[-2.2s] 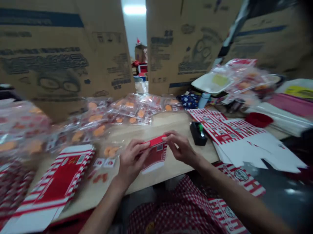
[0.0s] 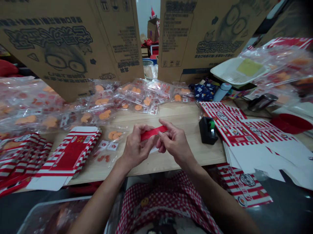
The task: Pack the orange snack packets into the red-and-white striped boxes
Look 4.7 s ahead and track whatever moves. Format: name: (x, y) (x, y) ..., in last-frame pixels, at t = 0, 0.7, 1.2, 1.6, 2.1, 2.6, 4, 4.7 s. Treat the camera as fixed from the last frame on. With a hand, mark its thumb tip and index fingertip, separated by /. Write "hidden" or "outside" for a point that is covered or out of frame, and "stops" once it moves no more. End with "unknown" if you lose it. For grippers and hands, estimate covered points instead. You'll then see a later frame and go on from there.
red-and-white striped box: (154, 136) (161, 137) (152, 145) (147, 140) (145, 139) (144, 143) (145, 144) (145, 148)
clear packet of orange snacks: (145, 109) (145, 109) (145, 109) (145, 109) (154, 112) (183, 130) (179, 134) (183, 124)
left hand: (152, 137)/(150, 131) (157, 139)/(157, 137) (141, 163)/(150, 159) (156, 159)/(153, 147) (137, 162)/(150, 151) (136, 134)/(135, 133) (157, 132)/(154, 126) (155, 131)/(154, 131)
right hand: (157, 133)/(159, 119) (163, 139)/(173, 118) (184, 129)/(181, 126) (151, 122)/(148, 110) (166, 117)/(164, 116) (193, 129)/(194, 130) (179, 137)/(179, 123) (187, 115)/(181, 111)

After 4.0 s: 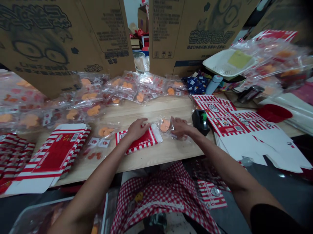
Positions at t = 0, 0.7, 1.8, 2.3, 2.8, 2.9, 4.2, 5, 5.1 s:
red-and-white striped box: (138, 139) (138, 143) (139, 175) (148, 180) (146, 180) (146, 181) (151, 184) (154, 190) (146, 187)
clear packet of orange snacks: (173, 127) (175, 117) (158, 134) (156, 136) (154, 137) (151, 131) (157, 147) (148, 169) (141, 156)
left hand: (150, 127)/(147, 121) (148, 125)/(147, 125) (135, 137)/(136, 141) (142, 145)/(144, 146) (140, 144)/(142, 147) (139, 143)/(141, 148) (144, 152)/(147, 144) (143, 159)/(148, 151) (142, 157)/(142, 148)
right hand: (173, 131)/(172, 116) (179, 108)/(174, 104) (160, 109)/(149, 110) unknown

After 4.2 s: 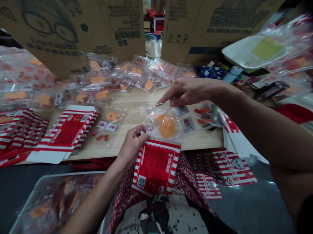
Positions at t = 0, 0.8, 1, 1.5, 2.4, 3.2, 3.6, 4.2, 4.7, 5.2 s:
red-and-white striped box: (156, 167) (159, 172) (152, 169) (150, 167) (151, 109) (153, 115) (152, 114) (151, 117) (151, 124) (154, 120)
clear packet of orange snacks: (180, 120) (177, 136) (172, 126) (165, 118) (153, 102) (154, 106) (153, 107) hidden hidden hidden
left hand: (152, 137)/(154, 130) (150, 143)/(155, 137) (150, 141)/(149, 132) (141, 135)/(143, 132) (146, 99)/(136, 94) (140, 106)/(133, 96) (141, 106)/(135, 98) (136, 108)/(136, 111) (132, 109)/(131, 112) (136, 107)/(136, 107)
right hand: (174, 105)/(159, 107) (157, 134)/(157, 139) (158, 136)/(154, 142) (153, 136)/(149, 141) (171, 109)/(183, 84) (168, 114)/(164, 103) (168, 112)/(162, 108) (171, 114)/(165, 111) (166, 113)/(161, 111) (169, 112)/(161, 108)

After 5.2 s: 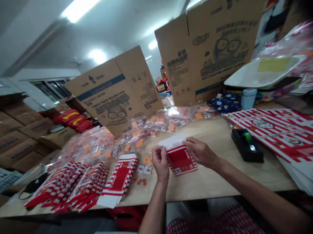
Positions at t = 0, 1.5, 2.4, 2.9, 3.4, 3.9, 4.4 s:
red-and-white striped box: (179, 157) (181, 155) (197, 152) (196, 152) (196, 153) (193, 152) (189, 153)
left hand: (164, 148)/(164, 148) (169, 147)/(172, 145) (191, 147)/(193, 145) (193, 147)/(191, 147) (191, 149)/(192, 148) (187, 149)/(191, 151) (185, 155)/(185, 149)
right hand: (190, 148)/(182, 145) (193, 144)/(187, 146) (253, 148)/(252, 142) (257, 147)/(257, 147) (259, 153)/(265, 155) (243, 163)/(241, 163) (190, 151)/(190, 139)

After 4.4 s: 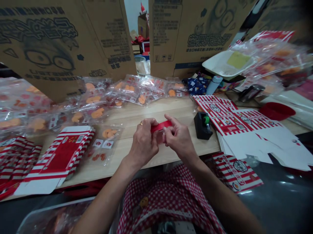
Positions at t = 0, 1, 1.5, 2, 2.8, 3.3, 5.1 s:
red-and-white striped box: (161, 130) (144, 135) outside hidden hidden hidden hidden
red-and-white striped box: (59, 158) (59, 158) (59, 158) (59, 157) (119, 132) (144, 137) (153, 139)
left hand: (156, 132)/(159, 126) (133, 121)/(134, 114) outside (53, 164)/(46, 159) (98, 142)/(105, 135) (129, 138)/(133, 134) (144, 136)/(146, 137)

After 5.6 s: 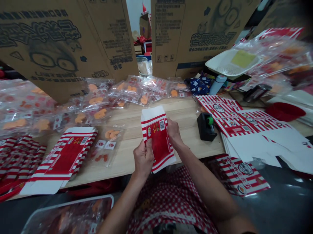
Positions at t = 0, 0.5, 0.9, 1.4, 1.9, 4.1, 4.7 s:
red-and-white striped box: (157, 139) (158, 141) (154, 164) (154, 177) (153, 178) (172, 131) (174, 130)
left hand: (151, 141)/(154, 141) (148, 145)/(150, 145) (143, 141)/(142, 134) (142, 149)/(142, 145) (142, 151)/(143, 145) (157, 131)/(160, 127) (169, 130)/(170, 126)
right hand: (166, 120)/(164, 126) (167, 120)/(169, 112) (162, 138)/(162, 139) (161, 147)/(160, 145) (158, 149)/(151, 147) (213, 128)/(213, 130) (211, 137)/(212, 140)

